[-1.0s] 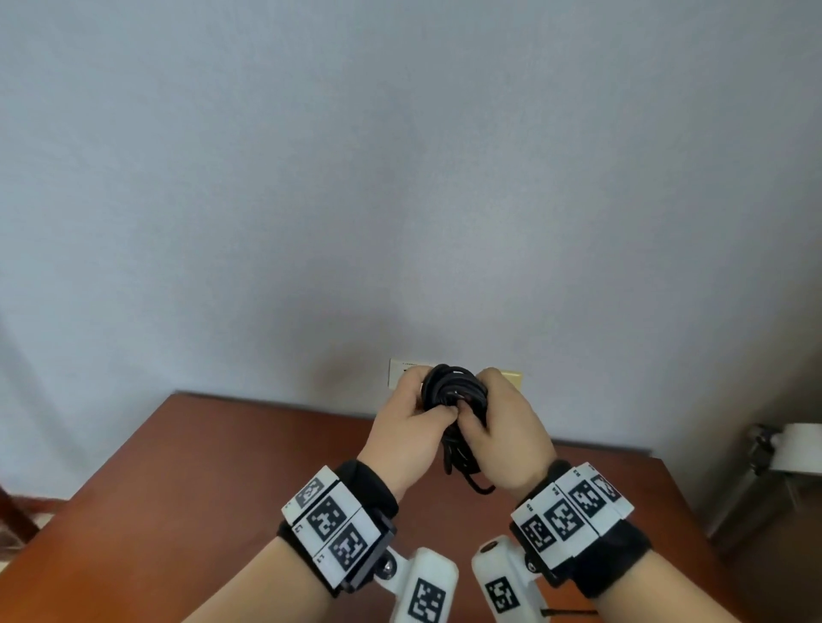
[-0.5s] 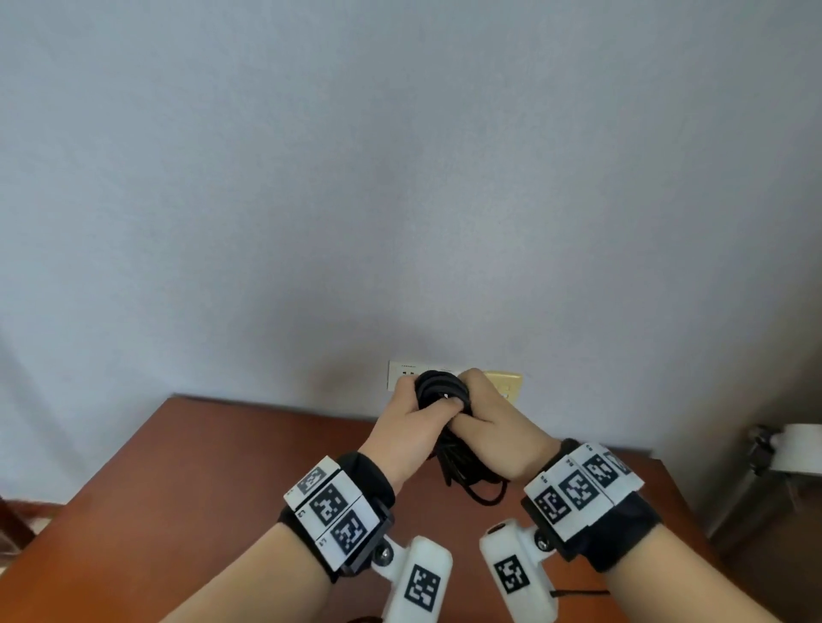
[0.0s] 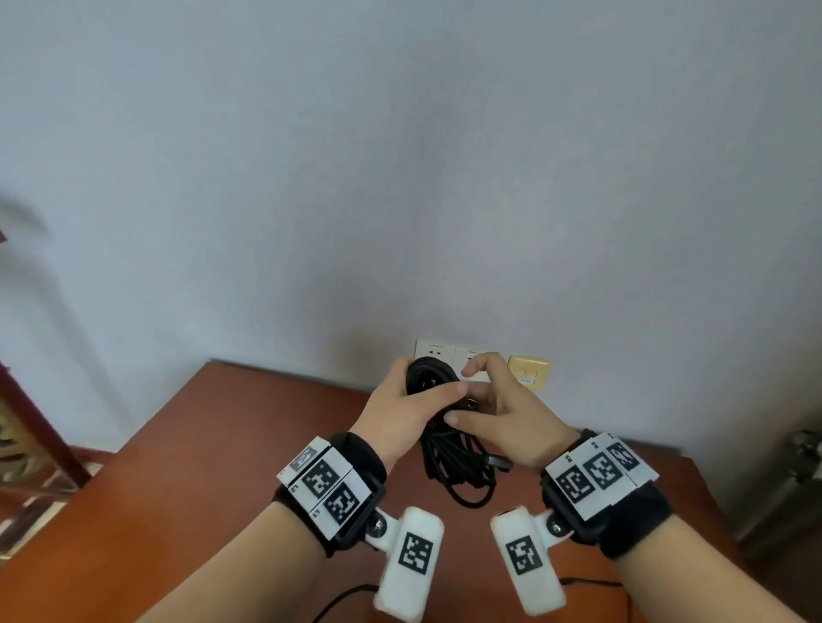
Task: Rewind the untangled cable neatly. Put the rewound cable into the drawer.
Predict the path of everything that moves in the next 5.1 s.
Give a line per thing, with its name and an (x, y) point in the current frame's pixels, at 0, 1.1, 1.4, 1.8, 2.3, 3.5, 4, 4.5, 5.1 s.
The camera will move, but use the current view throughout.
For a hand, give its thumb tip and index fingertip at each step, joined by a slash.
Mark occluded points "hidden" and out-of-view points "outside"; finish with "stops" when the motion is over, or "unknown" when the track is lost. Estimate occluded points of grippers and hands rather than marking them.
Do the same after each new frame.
coiled black cable: (448, 428) (307, 619) outside outside outside outside outside outside outside
left hand: (469, 383)/(444, 369) (386, 459)/(373, 443) (397, 555)/(376, 515) outside outside outside outside outside outside
right hand: (449, 413)/(463, 379) (363, 525)/(393, 444) (381, 591)/(403, 530) outside outside outside outside outside outside

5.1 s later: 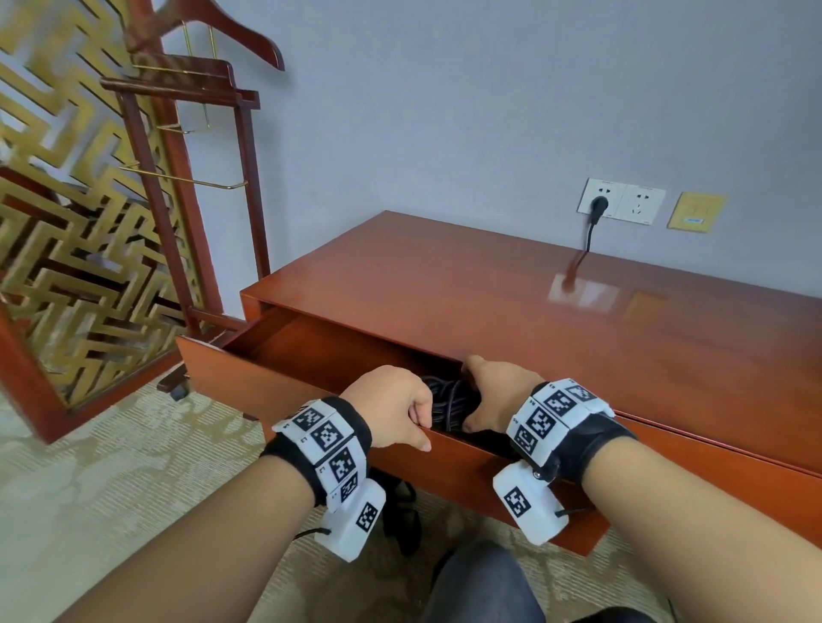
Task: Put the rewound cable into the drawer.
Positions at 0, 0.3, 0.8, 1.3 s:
coiled black cable: (450, 403) (476, 392) (476, 392) hidden
wooden desk drawer: (379, 443) (384, 444) (425, 408) (446, 387)
left hand: (435, 447)/(426, 430) (435, 444)/(427, 428) (454, 427)/(482, 335) (484, 388)/(494, 341)
right hand: (461, 425)/(463, 368) (473, 388)/(476, 372) (477, 434)/(495, 349) (494, 395)/(501, 341)

